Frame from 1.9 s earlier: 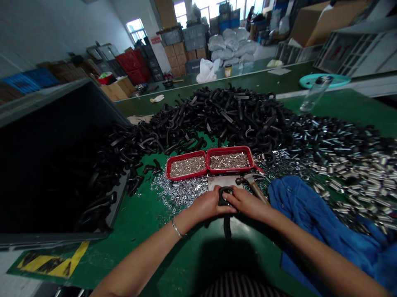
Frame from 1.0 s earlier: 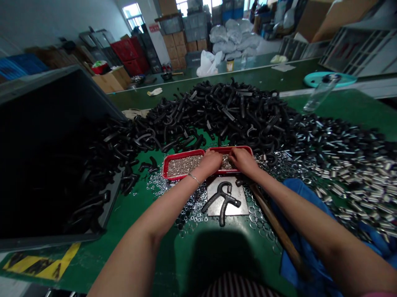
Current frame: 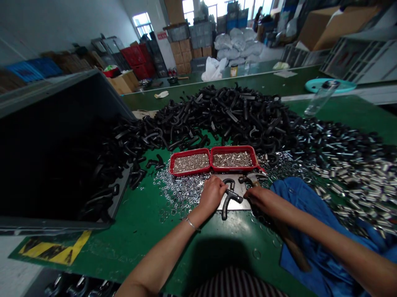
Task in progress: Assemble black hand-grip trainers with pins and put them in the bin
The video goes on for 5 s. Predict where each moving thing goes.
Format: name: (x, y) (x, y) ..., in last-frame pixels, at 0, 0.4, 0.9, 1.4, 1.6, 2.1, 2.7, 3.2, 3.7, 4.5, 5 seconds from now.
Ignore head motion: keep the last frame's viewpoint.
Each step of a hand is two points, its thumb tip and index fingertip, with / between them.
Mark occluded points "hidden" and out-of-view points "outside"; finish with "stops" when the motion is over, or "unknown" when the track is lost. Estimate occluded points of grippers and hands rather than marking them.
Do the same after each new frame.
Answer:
wooden-handled claw hammer: (281, 228) (281, 228) (281, 228) (281, 228) (281, 228) (273, 203) (270, 209) (300, 233) stops
red-handled screwdriver: (263, 172) (263, 172) (263, 172) (263, 172) (263, 172) (263, 172) (263, 172) (263, 172) (281, 160) (273, 168) (273, 168)
left hand: (226, 185)/(224, 188) (229, 188)/(227, 189) (231, 203)/(232, 192) (227, 203)/(232, 192) (228, 202)/(232, 192) (228, 202)/(232, 192) (228, 202)/(222, 178) (221, 192)/(218, 184) (225, 199)/(224, 186) (186, 162)/(186, 161) (187, 163)/(189, 163)
right hand: (251, 198)/(245, 200) (237, 178)/(238, 181) (235, 178)/(236, 181) (235, 182)/(234, 184) (242, 186)/(242, 183) (264, 197)/(258, 186) (259, 205)/(250, 193) (274, 175)/(269, 175) (273, 161)/(278, 161) (195, 164)/(196, 165) (199, 155)/(198, 156)

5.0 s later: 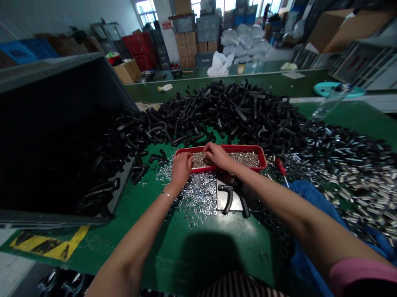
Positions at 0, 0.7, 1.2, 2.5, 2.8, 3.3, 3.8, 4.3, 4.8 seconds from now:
wooden-handled claw hammer: (315, 240) (315, 240) hidden (303, 229) (304, 229) (307, 230) stops
left hand: (194, 160)/(196, 161) (234, 187)/(232, 188) (229, 177)/(230, 179) (232, 175)/(234, 178) (236, 178)/(236, 178) (234, 192)/(229, 186) (219, 194)/(217, 189) (223, 200)/(221, 194) (241, 199)/(240, 192)
right hand: (207, 152)/(205, 153) (255, 190)/(254, 190) (237, 187)/(239, 189) (291, 222)/(291, 219) (288, 220)/(287, 212) (253, 192)/(249, 192) (239, 183)/(239, 185) (234, 183)/(235, 184) (258, 198)/(259, 196)

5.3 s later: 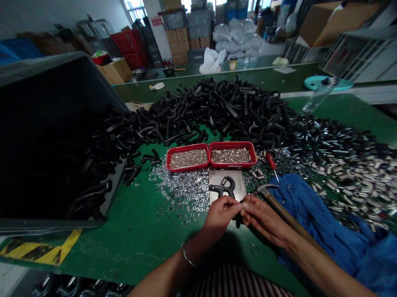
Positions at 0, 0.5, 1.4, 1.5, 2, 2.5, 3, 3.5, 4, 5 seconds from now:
wooden-handled claw hammer: (292, 222) (291, 208) (280, 227) (280, 226) (282, 225) (269, 205) (286, 224) (278, 223) stops
red-handled screwdriver: (272, 164) (272, 164) (272, 164) (272, 164) (272, 164) (272, 164) (272, 164) (270, 161) (242, 172) (224, 175)
left hand: (242, 204)/(238, 208) (230, 202)/(228, 200) (223, 185)/(222, 187) (226, 187)/(224, 188) (226, 192)/(229, 191) (206, 175)/(207, 176) (182, 156)/(182, 157) (182, 156)/(182, 157) (211, 184)/(212, 184) (218, 210)/(222, 209)
right hand: (245, 204)/(246, 208) (280, 206)/(289, 208) (267, 197)/(261, 202) (266, 200)/(261, 203) (265, 199)/(260, 202) (254, 199)/(257, 206) (263, 193)/(259, 205) (270, 165)/(276, 166) (236, 174)/(237, 173) (219, 178)/(221, 176)

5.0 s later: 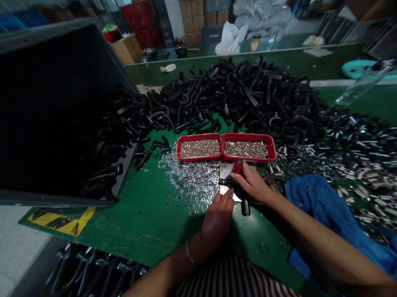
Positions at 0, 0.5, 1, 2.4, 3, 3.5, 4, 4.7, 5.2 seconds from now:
black hand-grip trainer: (238, 189) (240, 192) (246, 192) (241, 195) (242, 194) (173, 207) (144, 213) stops
wooden-handled claw hammer: (298, 224) (298, 224) (300, 228) (287, 211) (289, 195) (330, 213) (373, 231) stops
red-handled screwdriver: (237, 170) (272, 152) (308, 166) stops
left hand: (228, 206)/(232, 205) (229, 196)/(231, 194) (239, 185)/(236, 187) (233, 204)/(229, 203) (232, 202)/(230, 202) (167, 220)/(164, 215) (155, 186)/(146, 177) unknown
right hand: (232, 172)/(234, 171) (268, 155)/(270, 159) (287, 212)/(282, 209) (269, 206)/(272, 210) (269, 187)/(273, 192) unknown

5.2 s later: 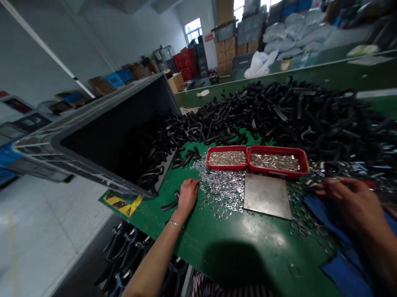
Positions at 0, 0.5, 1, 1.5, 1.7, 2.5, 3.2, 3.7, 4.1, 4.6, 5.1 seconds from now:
black plastic grip handle: hidden hidden hidden hidden hidden (189, 153) (261, 191) (260, 205) (247, 199) (253, 198) (263, 192)
steel coil spring: (323, 186) (323, 185) (281, 199) (269, 200) (272, 195) (289, 199) (285, 195) (270, 189) (243, 179) (247, 179) (257, 178)
left hand: (194, 186)/(197, 183) (196, 184)/(195, 183) (244, 193)/(242, 190) (269, 199)/(268, 199) (268, 202)/(270, 200) (193, 158)/(188, 152) (267, 196)/(261, 186) (267, 192)/(266, 197) (251, 182)/(248, 187) (257, 181)/(258, 187) (264, 180)/(264, 182)
right hand: (322, 178)/(318, 178) (335, 181)/(333, 183) (287, 199)/(285, 197) (278, 200)/(277, 203) (275, 194)/(274, 195) (294, 196)/(294, 194) (284, 195)/(286, 194) (277, 195)/(274, 192) (292, 267)/(289, 269) (283, 248)/(279, 249) (278, 188)/(271, 186)

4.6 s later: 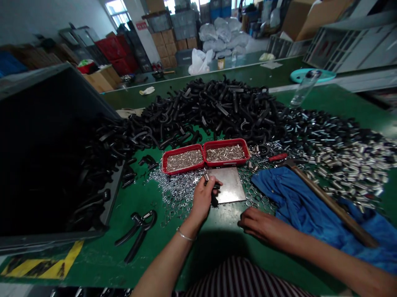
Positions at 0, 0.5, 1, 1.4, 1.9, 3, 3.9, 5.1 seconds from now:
black plastic grip handle: (215, 194) (221, 186) (221, 189) (216, 186) (214, 189) (222, 184) (222, 188) (224, 185)
steel coil spring: (207, 177) (214, 175) (212, 176) (205, 169) (203, 172) (218, 175) (214, 176) (230, 178)
left hand: (215, 177)/(218, 182) (220, 175)/(221, 176) (220, 176)/(223, 177) (215, 169)/(216, 172) (211, 171)/(212, 175) (223, 175)/(222, 179) (218, 177)/(220, 179) (224, 161)/(224, 161)
right hand: (246, 227)/(243, 229) (231, 179)/(227, 178) (226, 190)/(222, 184) (297, 152)/(294, 149) (299, 139)/(303, 144) (228, 177)/(229, 194) (224, 187)/(227, 194) (289, 184)/(284, 188)

